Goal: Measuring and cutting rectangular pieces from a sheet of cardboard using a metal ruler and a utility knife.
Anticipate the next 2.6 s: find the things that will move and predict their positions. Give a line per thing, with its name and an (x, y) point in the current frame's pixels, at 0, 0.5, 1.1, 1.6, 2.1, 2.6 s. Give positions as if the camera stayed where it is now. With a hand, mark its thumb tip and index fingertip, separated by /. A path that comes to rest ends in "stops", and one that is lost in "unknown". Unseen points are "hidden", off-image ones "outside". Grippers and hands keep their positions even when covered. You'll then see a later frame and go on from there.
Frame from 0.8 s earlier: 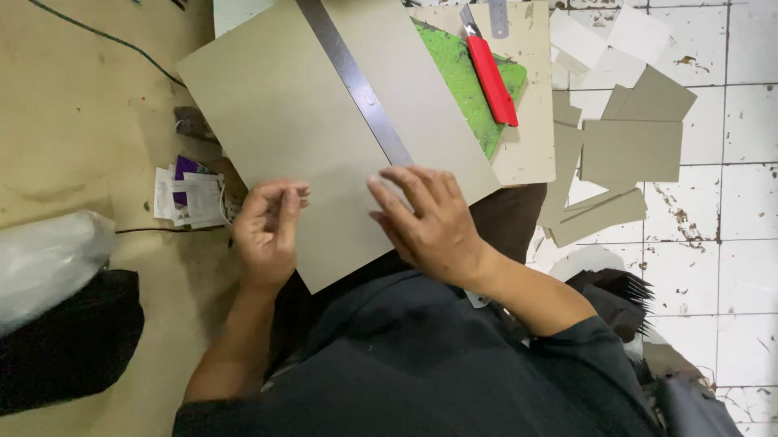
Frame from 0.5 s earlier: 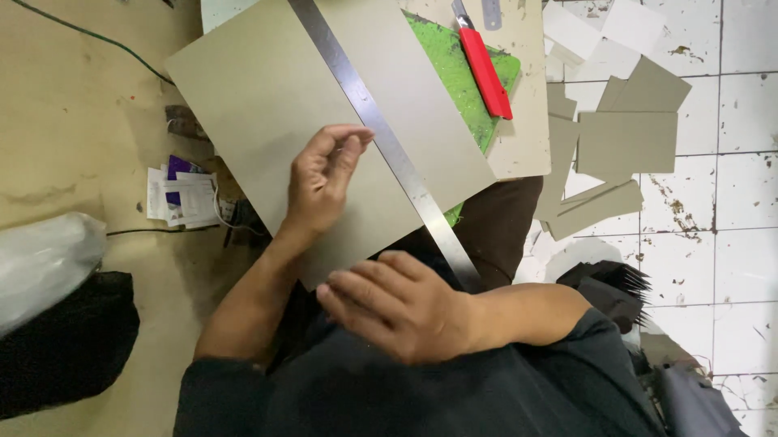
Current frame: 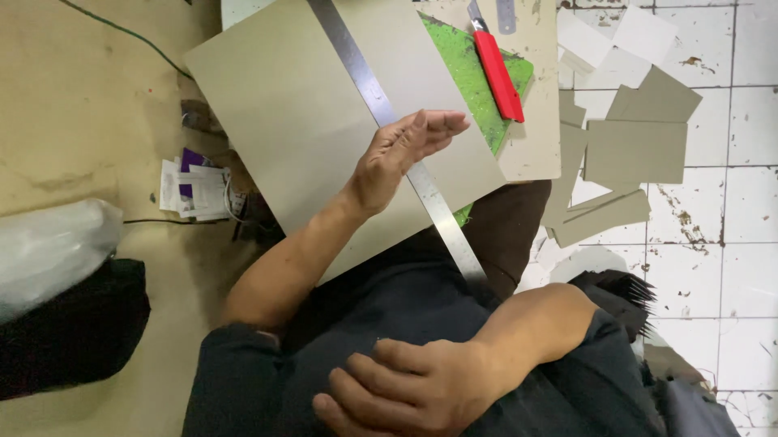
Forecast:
left hand: (420, 115)/(462, 117) (387, 93)/(444, 105) (381, 89)/(439, 97) (396, 103)/(445, 109) (404, 128)/(453, 130) (387, 118)/(437, 119)
right hand: (338, 414)/(322, 398) (365, 426)/(356, 422) (385, 421)/(368, 421) (418, 417)/(404, 413) (411, 429)/(398, 424) (411, 423)/(398, 421)

